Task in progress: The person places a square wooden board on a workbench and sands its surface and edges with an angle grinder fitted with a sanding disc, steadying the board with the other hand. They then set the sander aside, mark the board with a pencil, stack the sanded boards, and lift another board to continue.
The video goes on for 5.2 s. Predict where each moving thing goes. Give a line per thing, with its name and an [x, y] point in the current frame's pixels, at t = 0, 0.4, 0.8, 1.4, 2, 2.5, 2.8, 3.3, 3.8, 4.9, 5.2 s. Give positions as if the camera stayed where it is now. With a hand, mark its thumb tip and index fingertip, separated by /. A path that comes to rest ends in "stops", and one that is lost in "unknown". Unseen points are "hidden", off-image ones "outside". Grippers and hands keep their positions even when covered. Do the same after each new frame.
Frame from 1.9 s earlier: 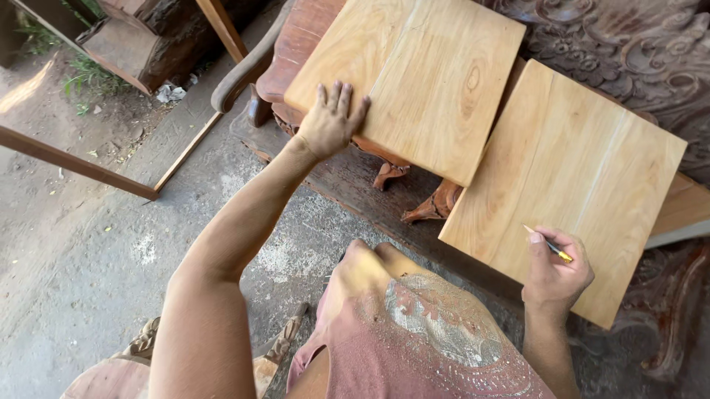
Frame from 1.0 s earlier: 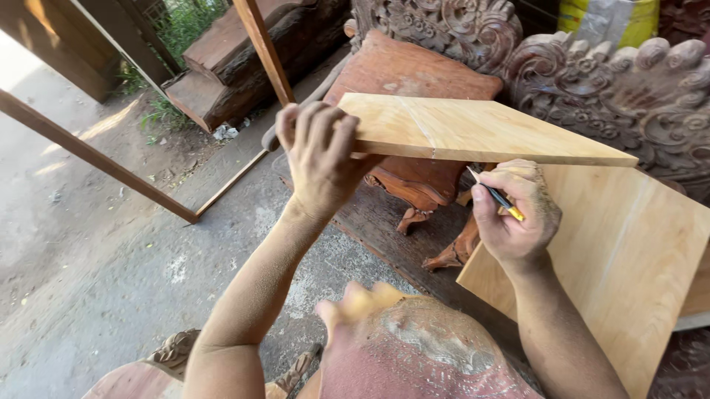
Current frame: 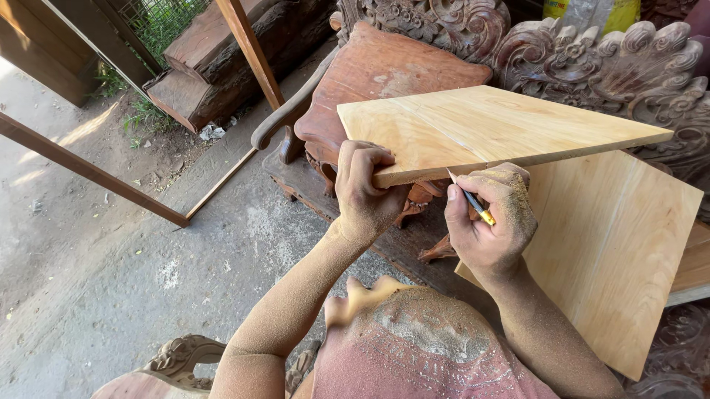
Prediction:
short black and yellow pencil: [472, 198] [482, 203] [479, 198] [488, 201] [486, 195] [496, 201] [490, 192] [485, 196] [489, 198] [493, 193] [495, 199]
left hand: [406, 172]/[387, 159] [409, 171]/[389, 156] [412, 174]/[390, 158] [412, 174]/[392, 159] [414, 172]/[394, 157] [418, 173]/[398, 158] [417, 173]/[398, 155] [417, 173]/[397, 155] [416, 176]/[396, 157] [419, 175]/[399, 155] [425, 174]/[400, 156]
right hand: [453, 183]/[463, 180] [459, 185]/[472, 185] [458, 185]/[467, 186] [466, 185]/[476, 184] [466, 180]/[475, 180] [471, 184]/[483, 186] [469, 176]/[481, 178] [465, 184]/[474, 185] [468, 183]/[477, 183] [473, 177]/[483, 177] [473, 185]/[482, 185]

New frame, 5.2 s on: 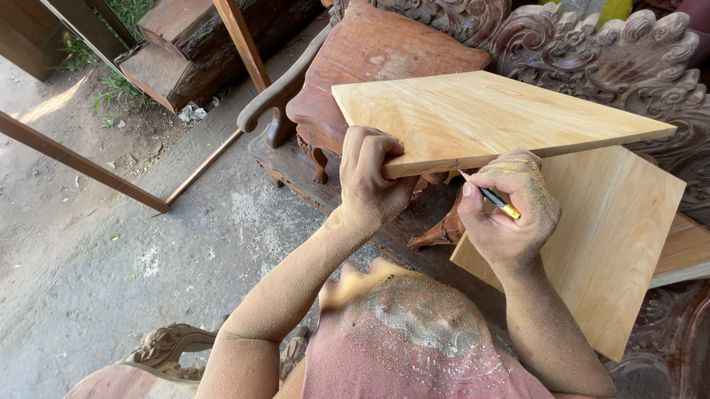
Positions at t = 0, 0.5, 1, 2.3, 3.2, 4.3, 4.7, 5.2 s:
pale square wooden board: [477, 116] [476, 119] [476, 120] [393, 106] [386, 103] stops
pale square wooden board: [574, 231] [574, 231] [574, 231] [574, 231] [574, 231] [465, 155] [441, 160] [441, 160]
short black and yellow pencil: [490, 195] [488, 196] [486, 193] [564, 259] [595, 336] [523, 244] [530, 250] [579, 263]
left hand: [419, 167]/[396, 148] [417, 168]/[394, 149] [418, 170]/[395, 150] [302, 107]/[277, 89] [384, 228]/[384, 235] [350, 167]/[337, 182] [357, 161]/[339, 136] [493, 285]/[510, 250]
right hand: [468, 180]/[478, 181] [466, 180]/[477, 183] [465, 178]/[476, 179] [551, 248]/[560, 252] [583, 333]/[593, 329] [518, 247]/[509, 260] [519, 254]/[524, 257] [560, 263]/[590, 260]

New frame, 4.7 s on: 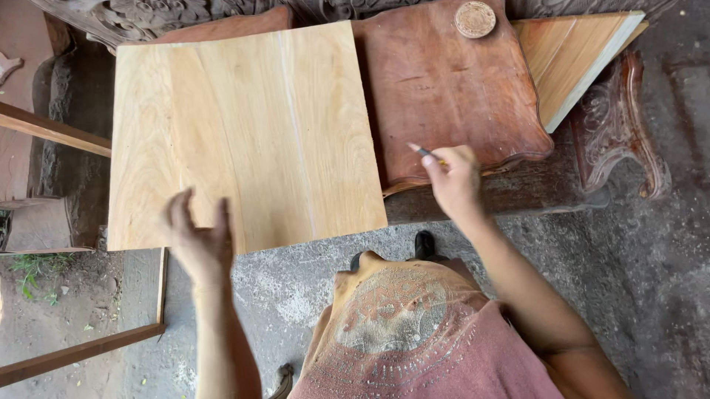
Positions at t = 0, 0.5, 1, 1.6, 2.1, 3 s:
short black and yellow pencil: [428, 154] [479, 130] [471, 133] [471, 133] [471, 133] hidden
orange wooden board with a pale edge strip: [566, 61] [566, 61] [566, 61] [549, 82] [594, 154] [598, 301]
left hand: [225, 196]/[191, 188] [423, 206]/[413, 167] [483, 179]/[458, 146] [477, 230]/[440, 221] [483, 314]/[451, 308] [546, 345]/[507, 344]
right hand: [426, 161]/[433, 160] [469, 139]/[488, 118] [557, 89]/[583, 59] [553, 81]/[571, 58] [610, 155]/[617, 150] [628, 257]/[633, 241]

